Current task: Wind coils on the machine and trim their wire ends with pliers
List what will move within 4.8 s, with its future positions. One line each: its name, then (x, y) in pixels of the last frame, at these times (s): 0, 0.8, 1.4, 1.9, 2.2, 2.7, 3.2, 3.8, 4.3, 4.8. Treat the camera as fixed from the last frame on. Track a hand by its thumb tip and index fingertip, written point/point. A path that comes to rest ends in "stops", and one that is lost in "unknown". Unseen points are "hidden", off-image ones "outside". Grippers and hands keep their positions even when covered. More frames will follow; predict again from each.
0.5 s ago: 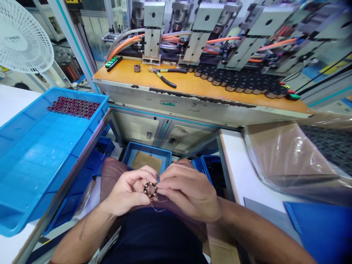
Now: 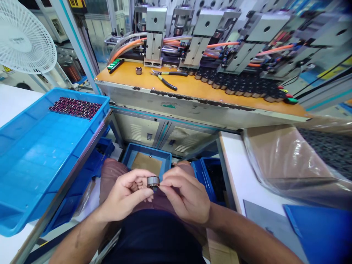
copper-wound ring coil: (153, 182) (154, 191) (153, 193) (158, 189) (156, 182) (156, 194) (150, 182) (156, 187) (157, 177) (155, 175)
left hand: (152, 192)/(155, 180) (153, 195)/(159, 189) (142, 187)/(156, 181) (156, 196)/(157, 184) (155, 189)/(153, 179) (145, 187)/(161, 187) (144, 199)/(138, 182) (149, 178)/(163, 185) (158, 189)/(150, 180) (155, 186)/(153, 176)
right hand: (164, 184)/(161, 188) (164, 189)/(161, 195) (166, 190)/(160, 196) (164, 195)/(163, 194) (164, 187)/(163, 189) (165, 190)/(162, 195) (165, 179)/(162, 185) (166, 184)/(163, 188) (170, 175)/(168, 181) (159, 182)/(166, 192)

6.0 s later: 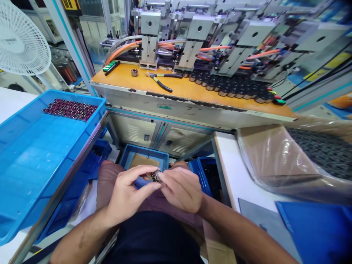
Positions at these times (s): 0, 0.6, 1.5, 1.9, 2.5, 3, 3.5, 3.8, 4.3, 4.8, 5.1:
copper-wound ring coil: (156, 177) (153, 176) (152, 175) (151, 171) (147, 175) (134, 167) (110, 163) (119, 166) (136, 166) stops
green and black cutting pliers: (160, 79) (160, 79) (160, 79) (160, 79) (160, 79) (160, 79) (159, 85) (174, 116) (161, 196) (160, 192) (160, 192)
left hand: (158, 184)/(158, 169) (153, 184)/(158, 173) (154, 182)/(155, 172) (153, 178)/(153, 170) (147, 180)/(153, 173) (132, 174)/(136, 169) (110, 171)/(109, 164) (119, 174)/(119, 169) (135, 175)/(139, 168) stops
right hand: (161, 183)/(158, 177) (158, 181)/(159, 187) (158, 174)/(156, 175) (171, 163)/(169, 171) (160, 177)/(157, 176) (152, 108)/(155, 107) (155, 93)/(160, 88) (174, 129)/(167, 111) (168, 227)/(148, 188) (164, 218)/(149, 193) (164, 217)/(146, 188)

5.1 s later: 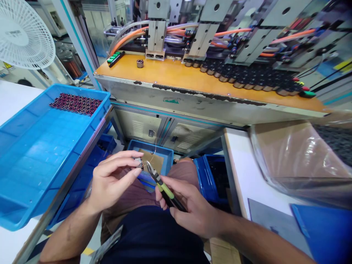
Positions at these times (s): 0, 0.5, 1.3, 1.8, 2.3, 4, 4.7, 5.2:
copper-wound ring coil: (139, 164) (140, 163) (143, 168) (142, 171) (142, 171) (77, 125) (80, 117) hidden
green and black cutting pliers: (164, 189) (164, 189) (172, 194) (167, 194) (167, 193) (165, 76) (161, 67) (163, 61)
left hand: (139, 171)/(142, 165) (139, 172)/(142, 166) (140, 178)/(131, 172) (137, 181)/(132, 174) (137, 181)/(132, 173) (84, 126)/(82, 123) (89, 119)/(84, 113) (122, 68)/(111, 54)
right hand: (168, 214)/(150, 185) (168, 215)/(153, 196) (180, 219)/(165, 181) (174, 219)/(158, 181) (173, 218)/(153, 187) (165, 81)/(167, 77) (161, 72)/(163, 68) (158, 67)/(163, 65)

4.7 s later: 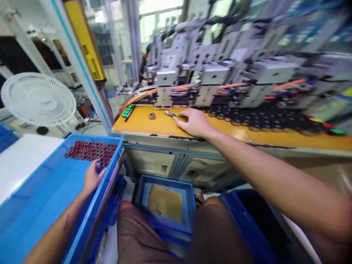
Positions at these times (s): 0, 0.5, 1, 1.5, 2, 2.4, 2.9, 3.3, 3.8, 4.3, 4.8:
copper-wound ring coil: (152, 116) (152, 116) (150, 119) (187, 248) outside outside outside outside outside outside outside
green and black cutting pliers: (177, 117) (179, 113) (188, 120) stops
left hand: (108, 168)/(103, 161) (144, 125)/(133, 114) (159, 122)/(145, 108) outside/(184, 239) outside outside outside outside outside outside outside
right hand: (177, 121)/(178, 117) (175, 118)/(178, 114) (186, 104)/(187, 105) (236, 245)/(218, 225) outside outside outside outside outside outside outside

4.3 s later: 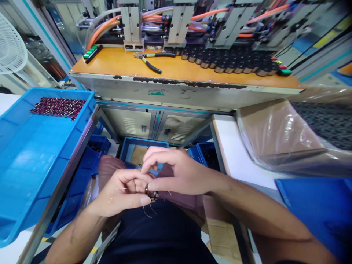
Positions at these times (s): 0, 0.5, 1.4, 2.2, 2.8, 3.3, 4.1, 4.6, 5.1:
copper-wound ring coil: (152, 193) (145, 188) (141, 188) (142, 196) (142, 192) (147, 183) (147, 191) (147, 178) (148, 188)
left hand: (151, 202)/(155, 188) (145, 200)/(148, 183) (142, 206)/(142, 175) (140, 215)/(148, 191) (142, 209)/(148, 186) (149, 201)/(150, 173) (125, 205)/(140, 180) (144, 204)/(141, 182) (139, 193)/(150, 185)
right hand: (148, 184)/(149, 179) (152, 173)/(160, 181) (150, 184)/(152, 194) (153, 203)/(148, 197) (153, 197)/(150, 195) (157, 180)/(155, 187) (159, 190)/(157, 197) (158, 179)/(155, 184) (157, 186)/(153, 190)

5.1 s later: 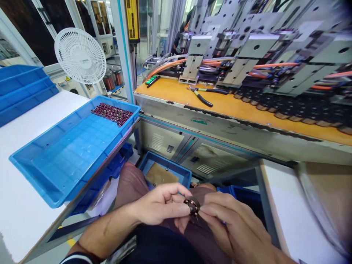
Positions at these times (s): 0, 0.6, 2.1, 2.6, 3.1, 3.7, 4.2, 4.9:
copper-wound ring coil: (192, 207) (192, 207) (194, 191) (202, 194) (202, 195) (196, 191) (191, 186) (200, 186)
left hand: (188, 208)/(193, 205) (182, 197)/(194, 203) (192, 210)/(192, 185) (174, 181)/(169, 179) (194, 200)/(202, 185) (195, 204)/(195, 187) (190, 199)/(190, 184) (181, 182)/(183, 170)
right hand: (206, 208)/(200, 211) (207, 207)/(202, 211) (208, 202)/(202, 202) (215, 193)/(211, 199) (216, 197)/(213, 201) (209, 195)/(211, 200) (196, 195)/(199, 200) (202, 190)/(203, 185)

